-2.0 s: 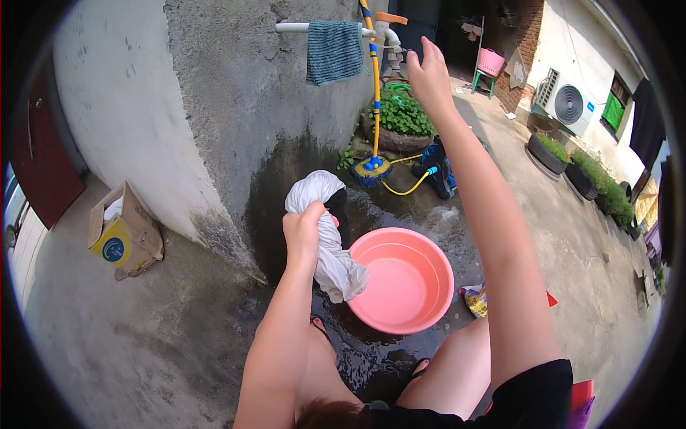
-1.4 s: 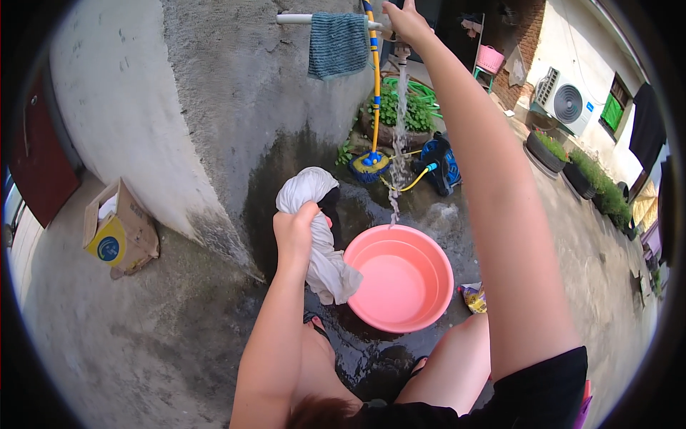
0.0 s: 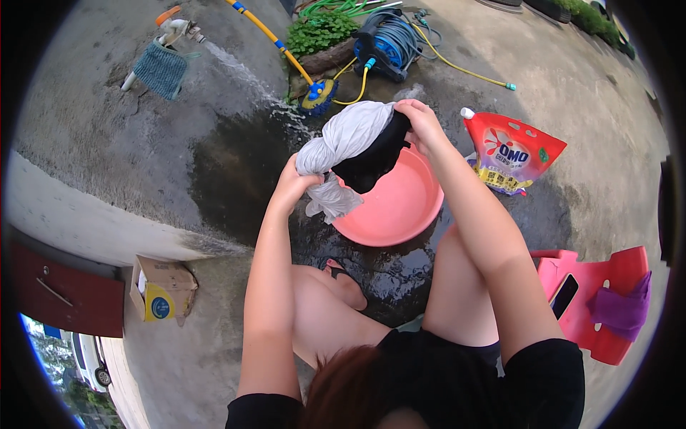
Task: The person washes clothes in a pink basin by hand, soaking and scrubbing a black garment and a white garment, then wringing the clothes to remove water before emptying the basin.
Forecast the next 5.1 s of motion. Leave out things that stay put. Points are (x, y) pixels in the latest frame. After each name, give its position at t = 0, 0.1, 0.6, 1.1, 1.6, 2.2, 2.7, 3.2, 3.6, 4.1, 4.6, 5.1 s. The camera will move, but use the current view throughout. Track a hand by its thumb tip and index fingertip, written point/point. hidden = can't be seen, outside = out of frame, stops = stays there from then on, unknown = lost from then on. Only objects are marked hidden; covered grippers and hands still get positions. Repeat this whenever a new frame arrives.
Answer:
white garment: (341, 145) (340, 141) (385, 207) stops
black garment: (373, 159) (379, 151) (367, 188) (337, 179) (341, 169) (342, 175) (338, 160) (343, 170) (360, 150) (338, 163) (334, 196) (345, 199)
left hand: (321, 179)/(318, 154) (322, 173)/(318, 153) (362, 167)/(350, 163) (321, 146)/(322, 145) (331, 149)/(324, 146) (330, 146)/(326, 145) (282, 145)/(292, 147) (305, 157)/(314, 165) (334, 182)/(326, 184) (316, 163)/(318, 160) (314, 153)/(325, 163) (339, 172)/(343, 172)
right hand: (396, 106)/(394, 106) (399, 103)/(395, 99) (352, 136)/(341, 125) (348, 149)/(353, 152) (349, 168)/(361, 167) (350, 169)/(363, 169) (353, 120)/(362, 129) (352, 121)/(355, 127) (359, 120)/(360, 118) (349, 131)/(347, 124) (358, 192)/(352, 163) (371, 180)/(369, 174)

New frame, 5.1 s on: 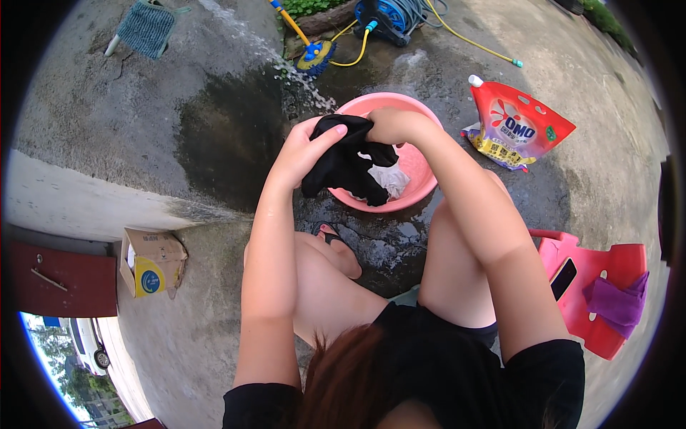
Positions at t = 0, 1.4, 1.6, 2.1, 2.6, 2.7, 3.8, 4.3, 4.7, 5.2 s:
black garment: (345, 159) (351, 132) (351, 134) (349, 142) (347, 140) (347, 140) (350, 139) stops
left hand: (342, 127)/(345, 128) (269, 125)/(259, 126) (273, 126)/(269, 120) (285, 135)/(288, 118) (288, 136)/(292, 122) stops
right hand: (374, 139)/(372, 133) (425, 74)/(411, 67) (424, 78)/(408, 74) (420, 86)/(407, 87) (410, 76)/(402, 76) stops

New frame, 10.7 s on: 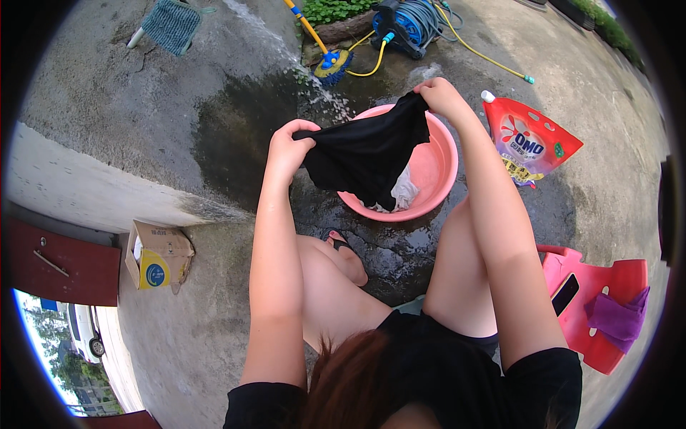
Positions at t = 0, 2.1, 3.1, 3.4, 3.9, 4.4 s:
black garment: (367, 150) (368, 151) (368, 152) (368, 152) (375, 160) (372, 165)
right hand: (415, 89)/(414, 92) (414, 90)/(414, 93) (421, 91)/(414, 93) (421, 91)/(414, 93) (398, 115)/(420, 114) (407, 148)/(424, 141)

